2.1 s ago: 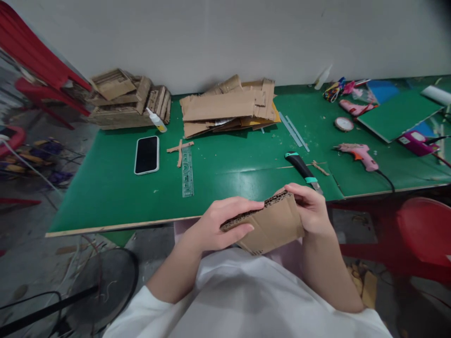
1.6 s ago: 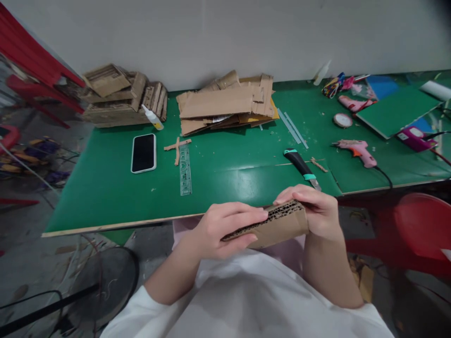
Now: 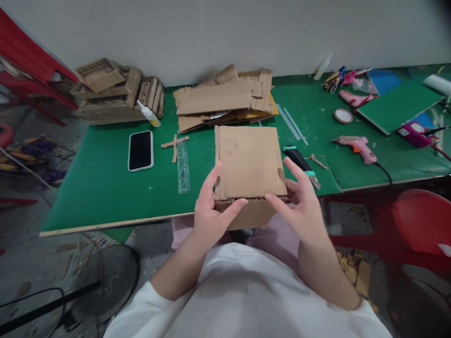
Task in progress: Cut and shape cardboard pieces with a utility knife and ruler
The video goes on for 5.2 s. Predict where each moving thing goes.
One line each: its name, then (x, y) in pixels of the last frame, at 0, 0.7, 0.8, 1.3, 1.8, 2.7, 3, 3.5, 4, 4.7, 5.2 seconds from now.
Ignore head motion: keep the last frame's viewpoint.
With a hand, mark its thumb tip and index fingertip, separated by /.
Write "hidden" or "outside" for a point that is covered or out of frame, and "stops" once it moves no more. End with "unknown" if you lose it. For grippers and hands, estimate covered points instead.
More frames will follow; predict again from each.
creased rectangular cardboard piece: (250, 175) (252, 178) (252, 180) (251, 176) (251, 173) (245, 148) (255, 174) (254, 173) stops
black and green utility knife: (300, 163) (300, 163) (300, 163) (300, 163) (300, 163) (300, 163) (300, 163) (299, 147) (296, 146) (289, 143) (285, 182)
left hand: (245, 201)/(218, 165) (242, 187)/(232, 175) (243, 186)/(234, 174) (241, 187)/(221, 160) (240, 186)/(211, 156) (232, 181)/(227, 164) (249, 188)/(255, 183) (252, 192)/(251, 178) (238, 190)/(233, 165) (254, 192)/(250, 172) (255, 191)/(252, 174)
right hand: (268, 200)/(287, 160) (270, 188)/(268, 174) (269, 187)/(268, 174) (272, 178)/(270, 164) (268, 186)/(271, 169) (293, 175)/(294, 162) (309, 161)/(308, 156) (299, 161)/(303, 145) unknown

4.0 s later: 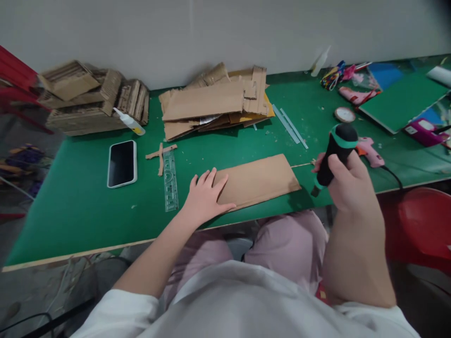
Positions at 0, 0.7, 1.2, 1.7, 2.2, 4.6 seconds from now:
black and green utility knife: (298, 165) (290, 170) (285, 202) (281, 208) (281, 215) (323, 228)
clear plastic stencil ruler: (170, 179) (170, 179) (170, 179) (170, 179) (170, 179) (218, 179)
left hand: (233, 205)/(226, 177) (250, 207)/(245, 184) (252, 205)/(248, 186) (253, 204)/(248, 185) (253, 204)/(248, 185) (226, 186)/(215, 179)

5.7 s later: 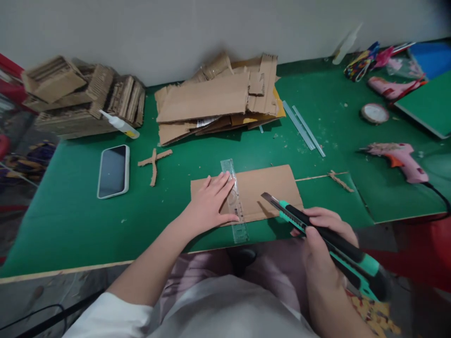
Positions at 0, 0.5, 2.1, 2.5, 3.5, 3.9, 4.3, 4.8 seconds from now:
black and green utility knife: (330, 246) (311, 223) hidden (293, 224) (293, 225) (293, 225) (295, 227) (261, 209)
left hand: (240, 221)/(235, 179) (243, 216)/(240, 181) (246, 223)/(240, 187) stops
right hand: (305, 226)/(306, 222) (298, 209)/(299, 207) unknown

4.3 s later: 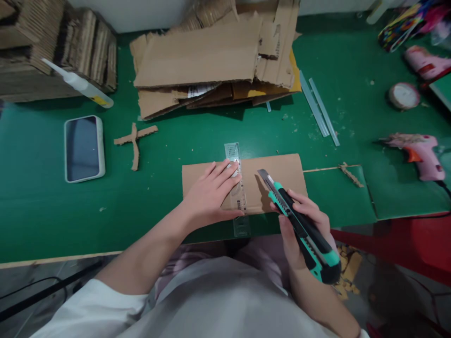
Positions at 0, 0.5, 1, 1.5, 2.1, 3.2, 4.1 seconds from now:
black and green utility knife: (302, 228) (264, 206) (261, 206) (259, 213) (260, 240) (279, 237) (258, 207)
right hand: (280, 219)/(295, 209) (247, 196)/(256, 188) (246, 196)/(254, 188) (244, 200)/(249, 194) (248, 225)/(252, 220) (262, 222)/(268, 216) (247, 197)/(251, 189)

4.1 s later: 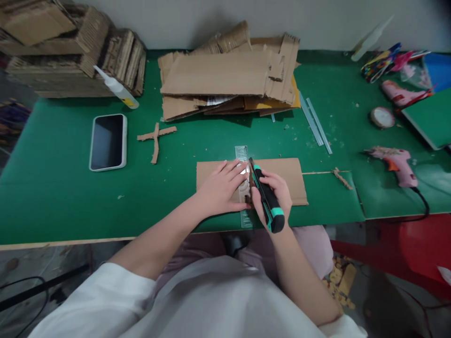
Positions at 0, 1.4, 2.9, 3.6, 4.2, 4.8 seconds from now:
black and green utility knife: (266, 197) (291, 237) (273, 243) (288, 291) (348, 242) (362, 222)
clear plastic stencil ruler: (244, 187) (244, 187) (244, 187) (244, 187) (181, 169) (179, 159)
left hand: (250, 204)/(249, 175) (250, 208)/(249, 176) (250, 208)/(248, 175) (250, 207)/(248, 176) (185, 178)/(182, 157) (228, 202)/(227, 161)
right hand: (255, 190)/(260, 181) (268, 225)/(273, 219) (257, 227)/(262, 221) (266, 259)/(270, 254) (314, 214)/(316, 206) (335, 185)/(316, 172)

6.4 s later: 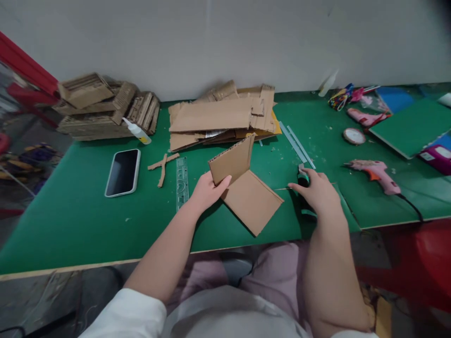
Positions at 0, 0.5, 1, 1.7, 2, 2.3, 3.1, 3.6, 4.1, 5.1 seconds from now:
creased rectangular cardboard piece: (243, 183) (241, 190) (244, 195) (245, 196) (244, 195) (243, 195) (242, 193) (240, 189) (240, 194) (242, 196)
black and green utility knife: (304, 183) (303, 186) (284, 187) (284, 185) (287, 185) (295, 184) (290, 184) (290, 188) (292, 196) (294, 194)
left hand: (230, 177)/(229, 173) (233, 180)/(231, 174) (236, 186)/(233, 175) (236, 187)/(234, 180) (236, 186)/(234, 180) (236, 187)/(234, 179) (235, 185)/(233, 174) (231, 180)/(225, 162) (231, 180)/(224, 157) (234, 183)/(230, 162)
right hand: (292, 180)/(303, 167) (302, 191)/(293, 174) (285, 193)/(266, 185) (282, 190)/(267, 184) (286, 189)/(271, 183) (292, 188)/(277, 182) (289, 188)/(274, 183) (289, 193)/(275, 187) (281, 199)/(286, 195) (284, 197)/(285, 196)

